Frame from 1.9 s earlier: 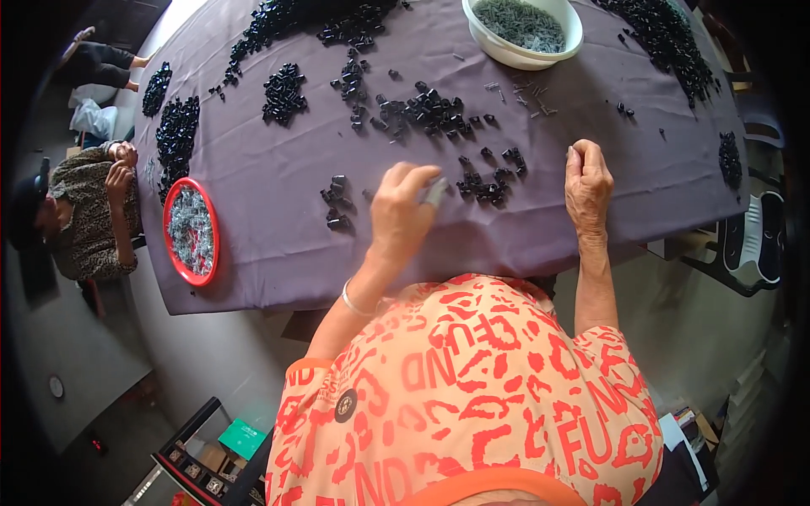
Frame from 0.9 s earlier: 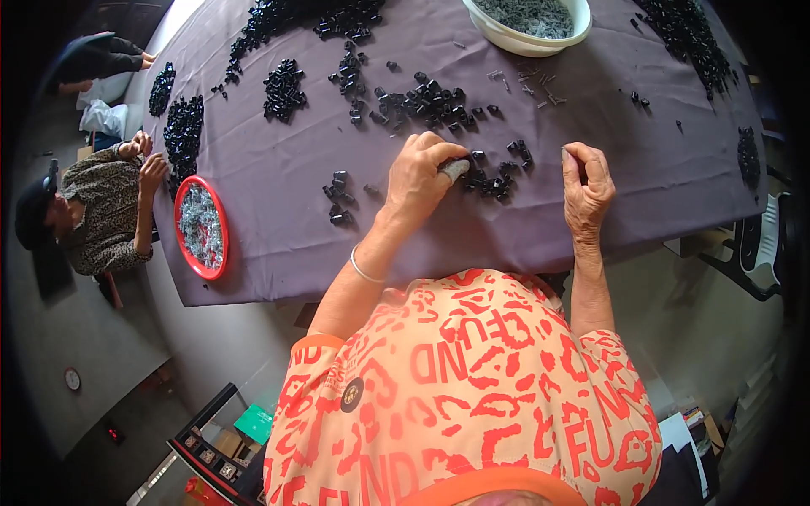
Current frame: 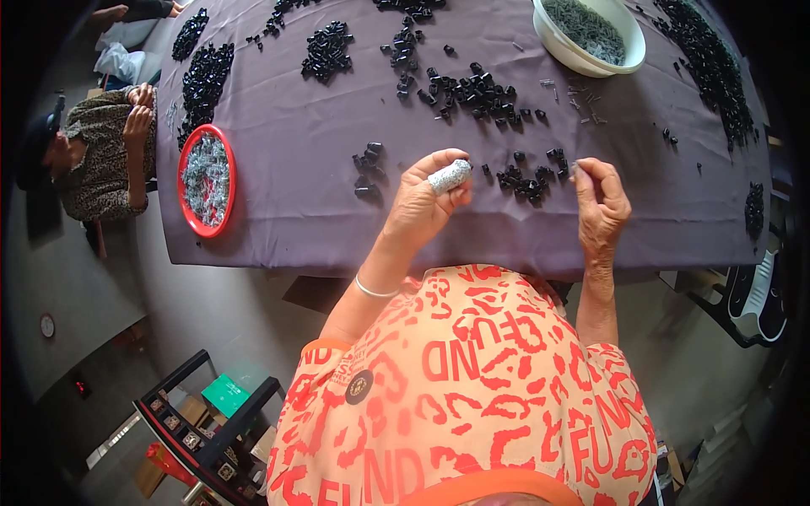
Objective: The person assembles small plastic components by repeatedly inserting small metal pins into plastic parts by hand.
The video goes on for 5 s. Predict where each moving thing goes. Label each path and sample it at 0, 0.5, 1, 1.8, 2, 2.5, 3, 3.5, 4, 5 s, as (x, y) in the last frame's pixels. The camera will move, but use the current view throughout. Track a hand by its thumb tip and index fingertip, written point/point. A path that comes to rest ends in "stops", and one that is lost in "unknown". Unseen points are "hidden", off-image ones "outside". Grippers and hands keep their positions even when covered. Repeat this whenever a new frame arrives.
small black plastic part: (468, 163) (478, 182) (476, 188) (477, 193) (477, 197) (472, 196) (473, 194) (473, 191) (475, 199) (485, 191)
small metal pin: (573, 167) (485, 183) (480, 190) (479, 195) (479, 196) (479, 196) (480, 193) (480, 189) (482, 198) hidden
small black plastic part: hidden hidden hidden hidden hidden (526, 158) (522, 166) (501, 186) (491, 199) (487, 191)
left hand: (453, 166)/(460, 156) (463, 186)/(469, 179) (464, 191)/(469, 184) (466, 198)/(470, 190) (467, 201)/(471, 193) (463, 197)/(468, 193) (465, 195)/(468, 190) (463, 194)/(467, 185) (466, 204)/(468, 194) (477, 200)/(476, 188)
right hand: (579, 172)/(578, 165) (497, 186)/(496, 179) (493, 191)/(490, 183) (489, 201)/(489, 194) (485, 199)/(485, 194) (538, 160)/(535, 147) (521, 172)/(521, 156) (507, 195)/(503, 181) (498, 207)/(497, 195) (493, 198)/(490, 189)

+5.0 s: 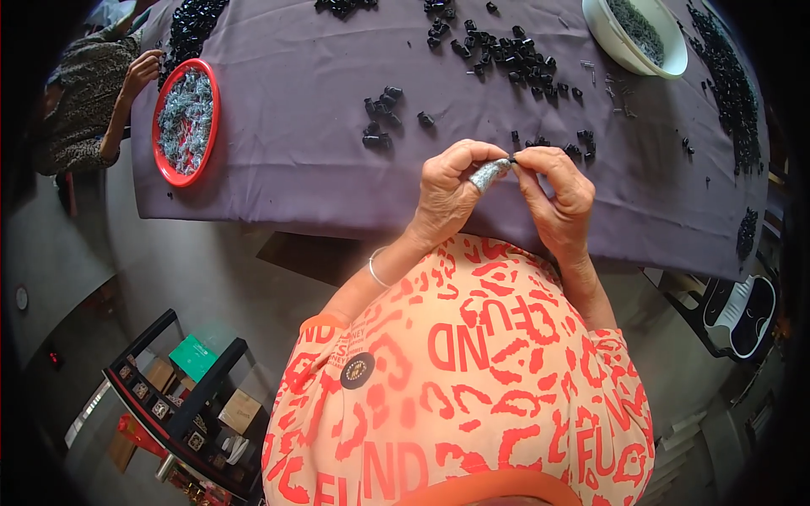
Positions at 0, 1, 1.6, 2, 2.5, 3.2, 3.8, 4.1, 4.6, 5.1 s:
small metal pin: hidden hidden hidden hidden hidden hidden hidden (607, 113) (597, 137) (537, 157)
left hand: (499, 168)/(500, 154) (494, 162)/(495, 157) (478, 163)/(470, 152) (468, 156)/(470, 146) (424, 126)/(426, 113) (487, 152)/(503, 137) (492, 143)/(498, 125) (483, 157)/(489, 136) (486, 154)/(491, 135) (490, 151)/(492, 140)
right hand: (518, 168)/(519, 158) (508, 171)/(502, 139) (439, 184)/(437, 131) (551, 165)/(555, 156) (581, 136)/(586, 123) (567, 145)/(571, 125) (606, 134)/(609, 126) (618, 120)/(621, 112) (602, 137)/(604, 134) (544, 159)/(545, 154)

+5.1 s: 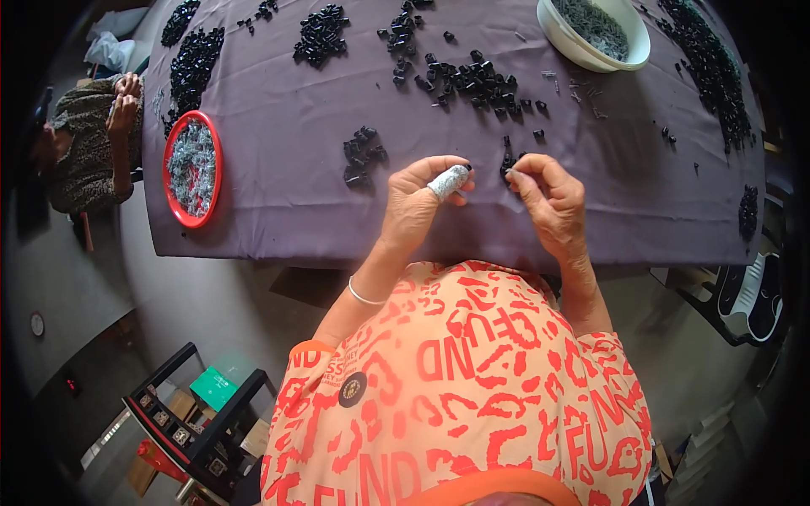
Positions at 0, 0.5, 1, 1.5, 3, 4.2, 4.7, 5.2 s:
small black plastic part: (468, 167) (473, 182) (469, 186) (464, 192) (459, 186) (461, 180) (469, 186) (474, 195)
small metal pin: (509, 175) (478, 184) (471, 188) hidden (465, 184) (468, 179) (476, 185) (479, 194)
small black plastic part: hidden hidden hidden hidden (552, 148) (505, 170) (496, 183) (486, 193)
left hand: (462, 175)/(464, 165) (462, 189)/(468, 177) (458, 193)/(466, 183) (455, 197)/(462, 188) (449, 188)/(456, 182) (451, 186)/(459, 176) (461, 194)/(468, 184) (466, 200)/(470, 191)
right hand: (516, 175)/(516, 170) (488, 185)/(487, 179) (479, 188)/(480, 183) (474, 194)/(475, 190) (554, 151)/(553, 139) (511, 175)/(509, 161) (503, 190)/(500, 175) (495, 201)/(493, 187)

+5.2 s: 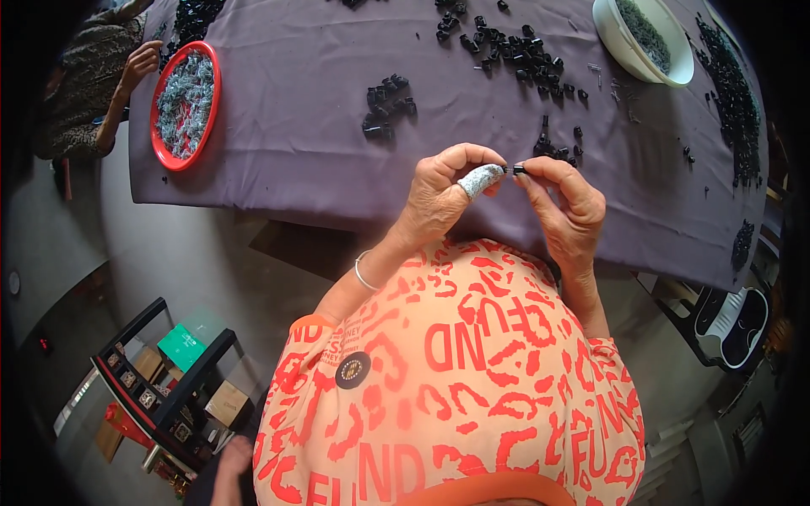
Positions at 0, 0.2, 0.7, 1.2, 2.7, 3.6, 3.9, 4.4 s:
small black plastic part: (518, 170) (514, 170) (507, 170) (506, 156) hidden hidden hidden hidden
left hand: (495, 174)/(500, 164) (494, 176)/(500, 165) (493, 177)/(501, 165) (491, 159)/(495, 147) (489, 171)/(480, 162) (427, 144)/(427, 129) (462, 119)/(466, 98) (456, 110)/(461, 93)
right hand: (525, 180)/(526, 165) (521, 180)/(522, 166) (513, 178)/(515, 166) (512, 158)/(512, 137) (453, 162)/(449, 117) (520, 113)/(520, 88) (552, 146)/(554, 125) (606, 107)/(612, 101)

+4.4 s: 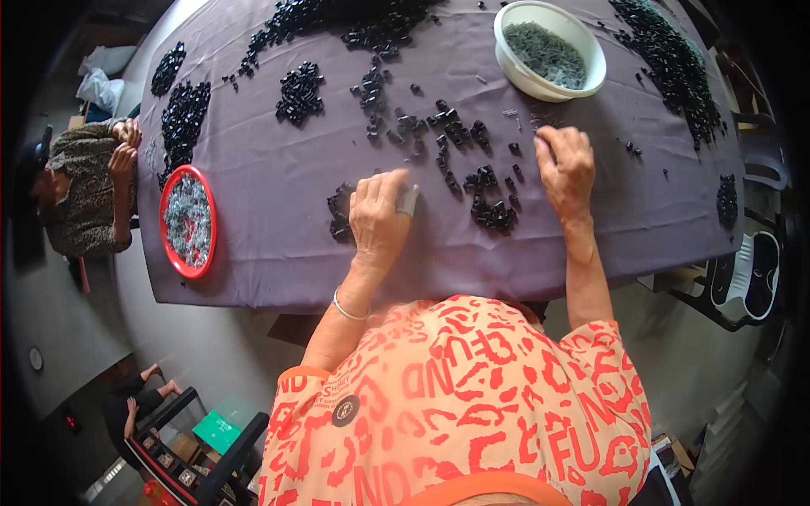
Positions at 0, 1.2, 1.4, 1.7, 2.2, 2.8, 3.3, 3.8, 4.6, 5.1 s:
small black plastic part: hidden hidden (421, 153) (425, 153) (449, 218) (446, 244) (439, 233) (431, 231) (436, 231) (440, 232)
small metal pin: hidden (549, 172) (543, 183) (513, 187) (453, 219) (450, 245) (444, 232) (437, 229) (442, 229) (446, 230)
small black plastic part: hidden hidden hidden hidden hidden hidden hidden (455, 160) (474, 206) (485, 206)
left hand: (407, 193)/(405, 178) (404, 157)/(403, 148) (415, 160)/(410, 153) (417, 162)/(417, 152) (440, 222)/(441, 213) (438, 245)/(438, 241) (425, 235)/(429, 232) (412, 236)/(419, 221) (420, 235)/(425, 224) unknown
right hand: (537, 143)/(540, 135) (550, 173)/(549, 171) (544, 185)/(546, 180) (518, 191)/(518, 183) (462, 220)/(462, 215) (456, 246)/(457, 241) (468, 219)/(467, 211) (456, 169)/(461, 158) (475, 212)/(470, 197) (483, 214)/(484, 195)

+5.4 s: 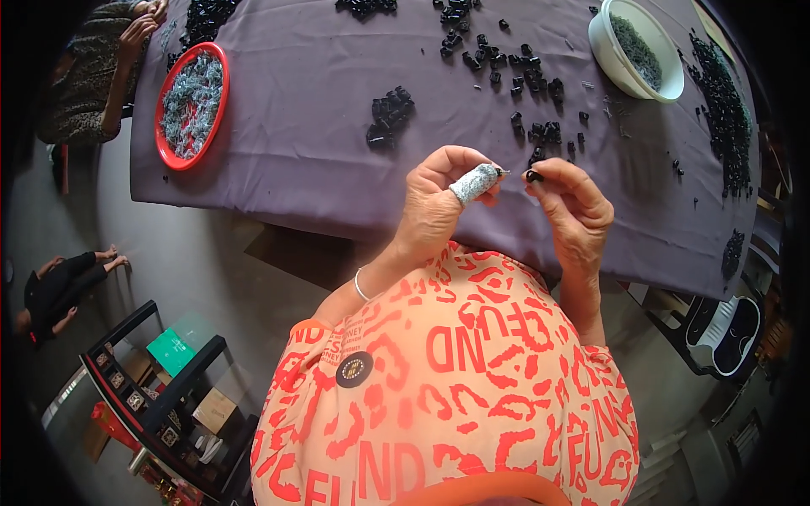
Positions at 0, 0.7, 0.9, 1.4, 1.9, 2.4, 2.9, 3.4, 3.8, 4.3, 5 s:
small black plastic part: (532, 176) (508, 187) (506, 178) (505, 166) hidden hidden hidden hidden hidden hidden hidden
small black plastic part: hidden hidden hidden hidden (516, 127) (516, 127) (516, 127) (514, 123) (513, 156) hidden hidden
left hand: (488, 172)/(486, 162) (489, 191)/(489, 177) (489, 188)/(493, 175) (488, 171)/(493, 159) (488, 170)/(487, 168) (480, 174)/(481, 174) (469, 179)/(468, 170) (440, 152)/(435, 145) (492, 150)/(495, 158) (498, 165)/(496, 157) (492, 145)/(495, 129)
right hand: (534, 188)/(539, 164) (515, 197)/(518, 185) (511, 190)/(513, 179) (510, 171)/(510, 148) (499, 179)/(492, 145) (482, 176)/(486, 138) (437, 187)/(441, 139) (515, 139)/(523, 126) (519, 164)/(525, 150) (548, 165)/(553, 155) (560, 154)/(563, 145)

